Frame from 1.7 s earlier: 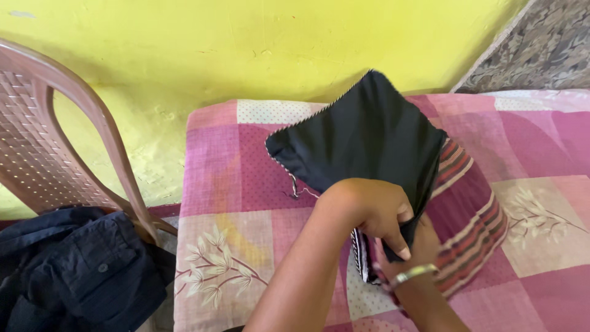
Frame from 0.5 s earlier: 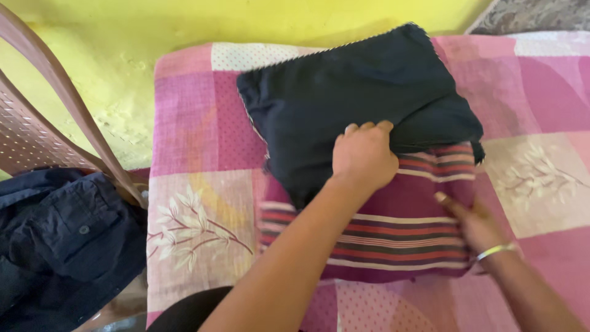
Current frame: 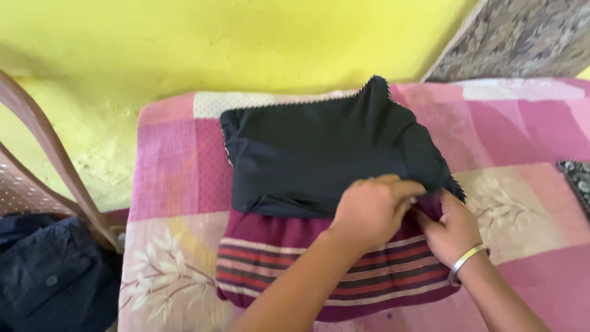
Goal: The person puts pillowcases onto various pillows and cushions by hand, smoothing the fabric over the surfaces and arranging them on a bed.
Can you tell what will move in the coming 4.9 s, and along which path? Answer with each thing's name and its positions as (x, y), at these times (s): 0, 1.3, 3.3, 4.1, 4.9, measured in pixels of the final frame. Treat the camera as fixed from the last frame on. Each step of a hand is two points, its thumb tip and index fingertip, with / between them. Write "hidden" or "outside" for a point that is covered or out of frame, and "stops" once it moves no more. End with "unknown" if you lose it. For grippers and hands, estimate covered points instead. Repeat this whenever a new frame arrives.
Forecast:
black and white patterned cushion cover: (332, 155) (331, 170) (420, 30) (387, 145) (388, 155)
maroon striped cushion: (336, 254) (368, 246) (503, 110) (414, 236) hidden
left hand: (408, 203)/(417, 195) (325, 255)/(320, 235) (419, 205)/(420, 144) (345, 214)/(348, 204) (354, 251)/(352, 235)
right hand: (418, 208)/(422, 195) (441, 212)/(442, 193) (495, 107)/(523, 75) (412, 241)/(410, 247) (444, 220)/(432, 215)

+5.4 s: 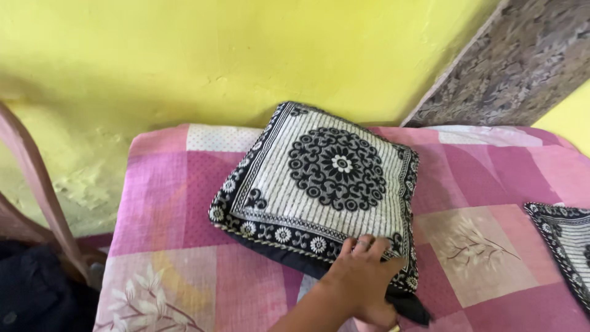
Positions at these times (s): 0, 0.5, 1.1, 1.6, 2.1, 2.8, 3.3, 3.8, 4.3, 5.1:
black and white patterned cushion cover: (330, 189) (350, 186) (355, 190) (359, 193) (352, 195) (347, 188) (348, 192) (349, 188) (347, 194) (349, 193)
left hand: (391, 317)/(406, 262) (437, 295)/(451, 285) (291, 227)/(254, 190) (268, 246)/(257, 238) (284, 226)/(277, 218) (249, 220)/(266, 216) (272, 238)/(274, 218) (266, 215)/(258, 198) (258, 191)/(262, 203) (289, 197)/(282, 232)
right hand: (400, 259)/(386, 253) (404, 257)/(388, 249) (462, 261)/(445, 257) (433, 290)/(447, 275) (420, 239)/(421, 247) (427, 232)/(420, 234) (425, 240)/(418, 242) (452, 233)/(423, 244) (437, 232)/(436, 227) (450, 209)/(434, 234)

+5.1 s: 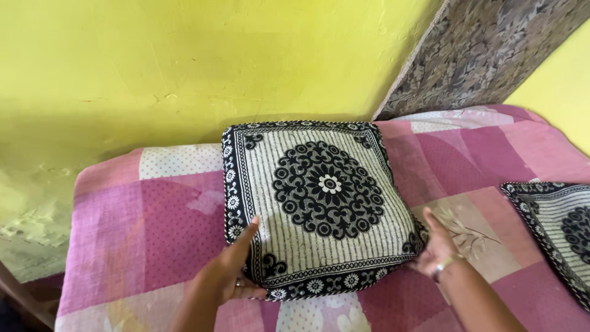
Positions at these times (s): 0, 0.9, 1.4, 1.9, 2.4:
black and white patterned cushion cover: (323, 201) (324, 192) (382, 175) (488, 141) (491, 139)
left hand: (255, 218)/(254, 252) (217, 207)/(257, 225) (394, 182)/(378, 186) (470, 166)/(438, 162) (460, 189)/(445, 177)
right hand: (428, 207)/(415, 232) (390, 177)/(378, 194) (442, 166)/(441, 169) (536, 139)/(539, 145) (571, 135)/(575, 136)

